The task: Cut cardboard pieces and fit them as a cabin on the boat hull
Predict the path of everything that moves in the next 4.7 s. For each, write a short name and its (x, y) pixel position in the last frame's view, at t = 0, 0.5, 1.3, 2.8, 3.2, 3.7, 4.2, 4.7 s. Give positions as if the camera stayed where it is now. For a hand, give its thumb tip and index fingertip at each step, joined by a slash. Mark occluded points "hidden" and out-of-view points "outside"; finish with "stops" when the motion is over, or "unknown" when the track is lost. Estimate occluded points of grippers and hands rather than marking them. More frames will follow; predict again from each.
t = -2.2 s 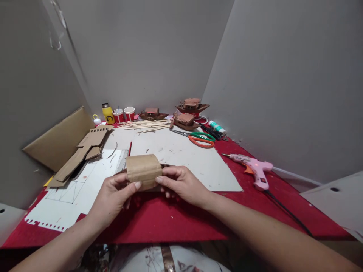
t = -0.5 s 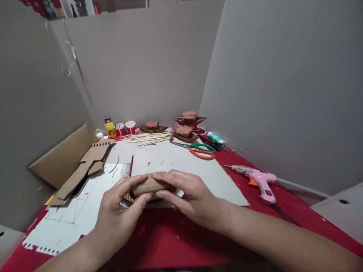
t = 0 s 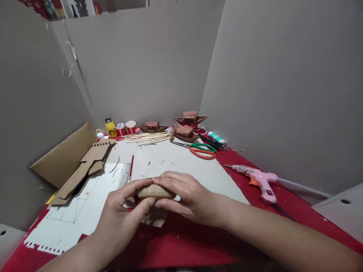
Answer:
curved brown cardboard piece: (154, 196) (158, 212) (154, 190) (150, 188) (150, 197) (153, 214) (155, 221) (153, 225)
left hand: (152, 197)/(155, 184) (149, 205)/(156, 192) (143, 187)/(141, 188) (156, 192)/(151, 195) (150, 196)/(152, 182) (146, 197)/(155, 200) (148, 202)/(158, 197) (147, 204)/(157, 206)
right hand: (158, 205)/(149, 186) (161, 211)/(149, 199) (161, 194)/(152, 182) (154, 198)/(159, 199) (156, 201)/(165, 200) (157, 211)/(158, 208) (162, 209)/(159, 211) (162, 208)/(167, 219)

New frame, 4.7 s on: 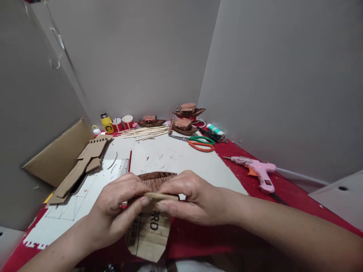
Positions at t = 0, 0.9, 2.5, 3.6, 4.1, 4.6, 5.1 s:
curved brown cardboard piece: (151, 223) (149, 166) (111, 156) (111, 160) (108, 162) (105, 161) (104, 162)
scissors with green and orange handles: (193, 141) (193, 141) (197, 133) (159, 160) (157, 165) (155, 168) (154, 166)
left hand: (145, 201)/(155, 202) (120, 165)/(122, 162) (111, 156)/(105, 149) (118, 163)/(111, 159) (114, 165)/(105, 164) stops
right hand: (160, 205)/(165, 216) (165, 154)/(164, 164) (195, 143)/(197, 143) (164, 180)/(167, 159) (160, 181)/(167, 167) (156, 183)/(166, 172) (154, 178)/(162, 165)

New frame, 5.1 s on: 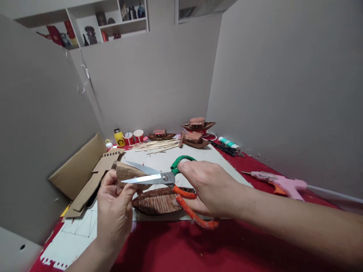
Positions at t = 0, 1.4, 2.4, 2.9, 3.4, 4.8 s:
curved brown cardboard piece: (129, 174) (134, 172) (134, 171) (139, 180) (138, 175) (175, 236)
scissors with green and orange handles: (172, 180) (171, 182) (188, 179) (185, 178) (187, 174) (213, 202)
left hand: (139, 179)/(128, 176) (143, 177)/(133, 174) (134, 171)/(130, 165) (137, 178)/(139, 169) (138, 175)/(138, 168) (175, 207)/(172, 203)
right hand: (175, 193)/(181, 179) (171, 195)/(180, 185) (188, 193)/(190, 181) (186, 189)/(187, 170) (190, 185)/(191, 171) (185, 222)/(195, 202)

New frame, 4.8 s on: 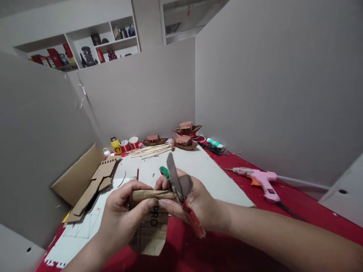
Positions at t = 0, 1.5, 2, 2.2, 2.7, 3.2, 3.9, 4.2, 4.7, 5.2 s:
curved brown cardboard piece: (151, 219) (146, 222) (144, 229) (145, 230) (145, 229) (146, 230) (148, 227) (148, 225) (147, 226) (136, 202)
scissors with green and orange handles: (179, 191) (181, 202) (178, 205) (178, 206) (178, 206) (176, 204) (177, 204) (175, 201) (175, 202) (194, 172)
left hand: (153, 199)/(152, 196) (145, 207)/(151, 204) (138, 209)/(138, 204) (138, 209)/(138, 204) (141, 206)/(138, 204) (145, 205)/(142, 205) (148, 203)/(145, 202) (147, 200)/(143, 196) (146, 197)/(143, 194) (126, 184)/(124, 182)
right hand: (158, 208)/(167, 193) (182, 218)/(186, 196) (184, 221)/(189, 203) (184, 222)/(190, 205) (184, 220)/(190, 206) (178, 219)/(187, 203) (179, 220)/(189, 204) (178, 215)/(187, 201) (177, 216)/(188, 203) (195, 173)/(205, 177)

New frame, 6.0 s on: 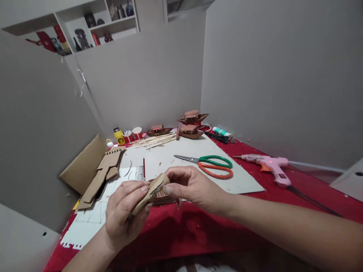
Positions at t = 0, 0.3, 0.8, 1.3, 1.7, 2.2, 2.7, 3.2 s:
curved brown cardboard piece: (151, 193) (154, 196) (139, 179) (158, 173) (166, 164) (143, 163) stops
scissors with green and orange handles: (202, 162) (202, 162) (202, 162) (202, 162) (202, 162) (201, 161) (210, 153) (204, 194)
left hand: (148, 204)/(149, 190) (144, 204)/(148, 187) (126, 179)/(132, 163) (152, 183)/(157, 178) (164, 181)/(165, 174) (146, 166)/(140, 157) (141, 167)/(141, 163) (141, 167)/(141, 166)
right hand: (161, 188)/(163, 192) (153, 184)/(167, 191) (149, 186)/(146, 178) (176, 198)/(165, 182) (179, 183)/(169, 181) (219, 168)/(218, 168) (212, 163)/(217, 164) (214, 212)/(209, 205)

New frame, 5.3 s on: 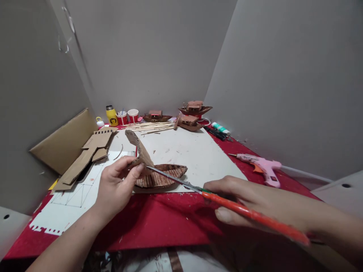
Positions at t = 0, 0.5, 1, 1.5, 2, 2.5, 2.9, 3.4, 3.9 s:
curved brown cardboard piece: (140, 151) (147, 151) (143, 153) (145, 154) (164, 167) (154, 161) (146, 162) (147, 160) (150, 159)
scissors with green and orange handles: (201, 192) (202, 193) (202, 194) (213, 170) (221, 150) (208, 148) (206, 149) (204, 146) (199, 145)
left hand: (143, 165)/(144, 167) (145, 166)/(144, 163) (138, 161)/(135, 159) (140, 159)/(132, 160) (166, 173)/(166, 156) (174, 176)/(164, 154) (174, 176)/(166, 165) (171, 173)/(165, 161) (170, 171)/(162, 155)

